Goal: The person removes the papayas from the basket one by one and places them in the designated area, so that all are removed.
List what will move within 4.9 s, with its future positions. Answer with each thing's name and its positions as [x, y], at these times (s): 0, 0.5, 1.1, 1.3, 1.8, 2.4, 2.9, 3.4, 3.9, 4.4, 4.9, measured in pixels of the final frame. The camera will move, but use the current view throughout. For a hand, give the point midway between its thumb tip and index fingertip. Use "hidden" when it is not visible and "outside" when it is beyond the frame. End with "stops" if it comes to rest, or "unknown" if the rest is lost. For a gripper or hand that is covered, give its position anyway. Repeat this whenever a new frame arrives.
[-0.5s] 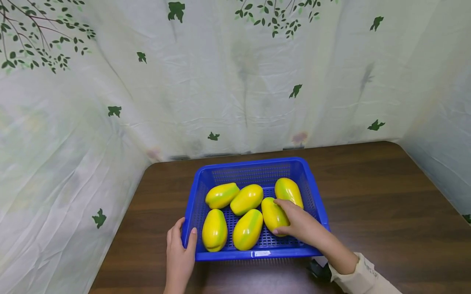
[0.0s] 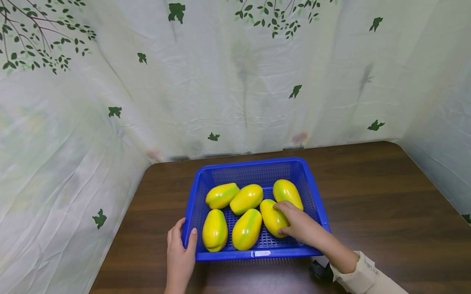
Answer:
yellow-green papaya: [274, 218] [274, 222] [273, 222] [273, 221] [274, 213] [302, 194] [332, 180] [330, 188] [325, 187] stops
right hand: [268, 218] [269, 220] [269, 219] [269, 218] [273, 213] [306, 199] [335, 184] [331, 188] [333, 187] [329, 175] [302, 168]

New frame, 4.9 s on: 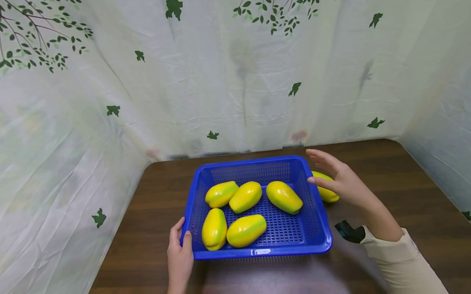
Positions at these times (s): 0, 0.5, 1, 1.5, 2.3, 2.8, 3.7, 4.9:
yellow-green papaya: [284, 197] [284, 197] [284, 197] [284, 197] [278, 199] [275, 193] [281, 177] [345, 173]
right hand: [301, 166] [266, 170] [262, 177] [264, 183] [266, 192] [264, 186] [276, 172] [340, 165]

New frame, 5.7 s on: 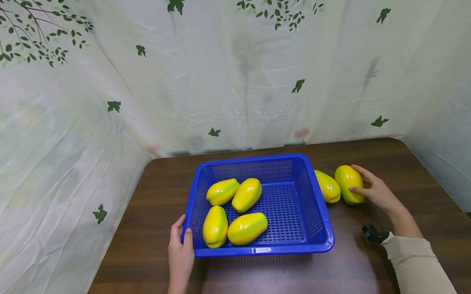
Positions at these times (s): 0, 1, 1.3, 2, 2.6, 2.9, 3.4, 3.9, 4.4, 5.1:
right hand: [344, 175] [341, 161] [328, 157] [273, 166] [246, 191] [246, 197] [244, 209] [245, 218] stops

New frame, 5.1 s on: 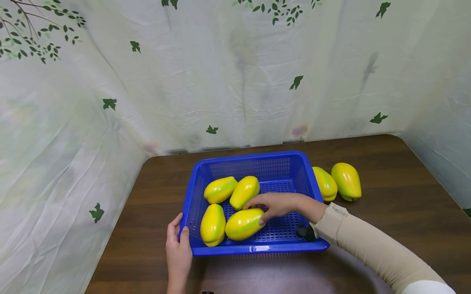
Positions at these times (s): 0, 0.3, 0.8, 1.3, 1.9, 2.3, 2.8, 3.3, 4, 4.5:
yellow-green papaya: [245, 224] [243, 217] [241, 199] [246, 177] [261, 162] [282, 154] [317, 150] [353, 157] [372, 175] [372, 179]
right hand: [244, 216] [244, 209] [244, 194] [250, 177] [267, 164] [290, 158] [324, 156] [358, 164] [377, 182] [375, 186]

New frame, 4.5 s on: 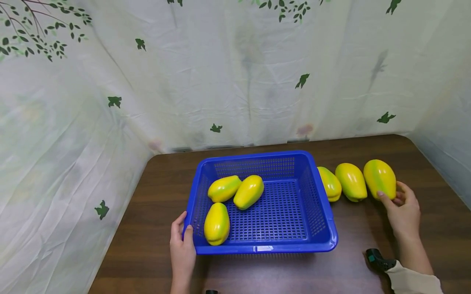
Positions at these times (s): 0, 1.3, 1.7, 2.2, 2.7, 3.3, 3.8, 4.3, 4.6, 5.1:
right hand: [383, 187] [382, 190] [386, 185] [378, 178] [355, 169] [321, 155] [290, 154] [260, 160] [249, 165] [242, 177]

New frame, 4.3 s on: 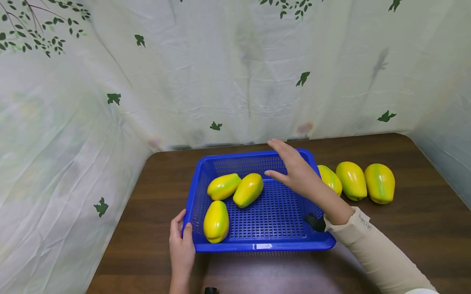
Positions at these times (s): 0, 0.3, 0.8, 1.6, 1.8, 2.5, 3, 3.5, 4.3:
yellow-green papaya: [248, 190] [248, 190] [248, 190] [247, 191] [248, 192] [248, 186] [249, 177] [256, 167] [271, 161]
right hand: [260, 158] [249, 163] [241, 175] [242, 189] [243, 188] [244, 183] [246, 174] [256, 165] [272, 161]

